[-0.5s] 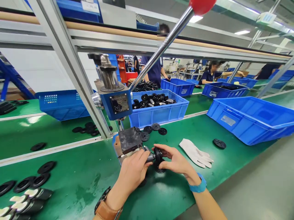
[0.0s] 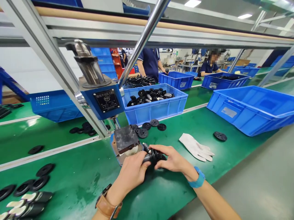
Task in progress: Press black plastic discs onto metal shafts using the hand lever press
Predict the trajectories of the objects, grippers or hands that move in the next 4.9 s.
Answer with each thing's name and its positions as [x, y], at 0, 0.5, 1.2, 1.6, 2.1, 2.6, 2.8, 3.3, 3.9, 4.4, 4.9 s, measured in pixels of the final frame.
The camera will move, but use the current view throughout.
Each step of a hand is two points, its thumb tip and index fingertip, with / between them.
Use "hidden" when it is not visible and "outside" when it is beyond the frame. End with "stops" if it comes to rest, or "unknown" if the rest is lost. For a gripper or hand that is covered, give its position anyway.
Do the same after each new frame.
metal shaft with black plastic disc: [152, 157] [151, 154] [151, 155] [150, 154] [151, 153] [162, 93] hidden hidden hidden hidden hidden
left hand: [146, 159]/[147, 159] [147, 157]/[149, 156] [146, 157]/[148, 156] [146, 157]/[149, 155] [147, 157]/[149, 156] [144, 153]/[146, 147] [141, 152]/[144, 147] [143, 154]/[142, 164] [145, 157]/[142, 169] stops
right hand: [152, 169]/[148, 145] [159, 157]/[154, 135] [152, 168]/[148, 144] [153, 168]/[150, 140] [153, 169]/[151, 138] [163, 86]/[161, 92] [161, 84]/[158, 88] [154, 130]/[150, 130] [155, 130]/[150, 131] [155, 130]/[151, 130] [175, 116]/[173, 116]

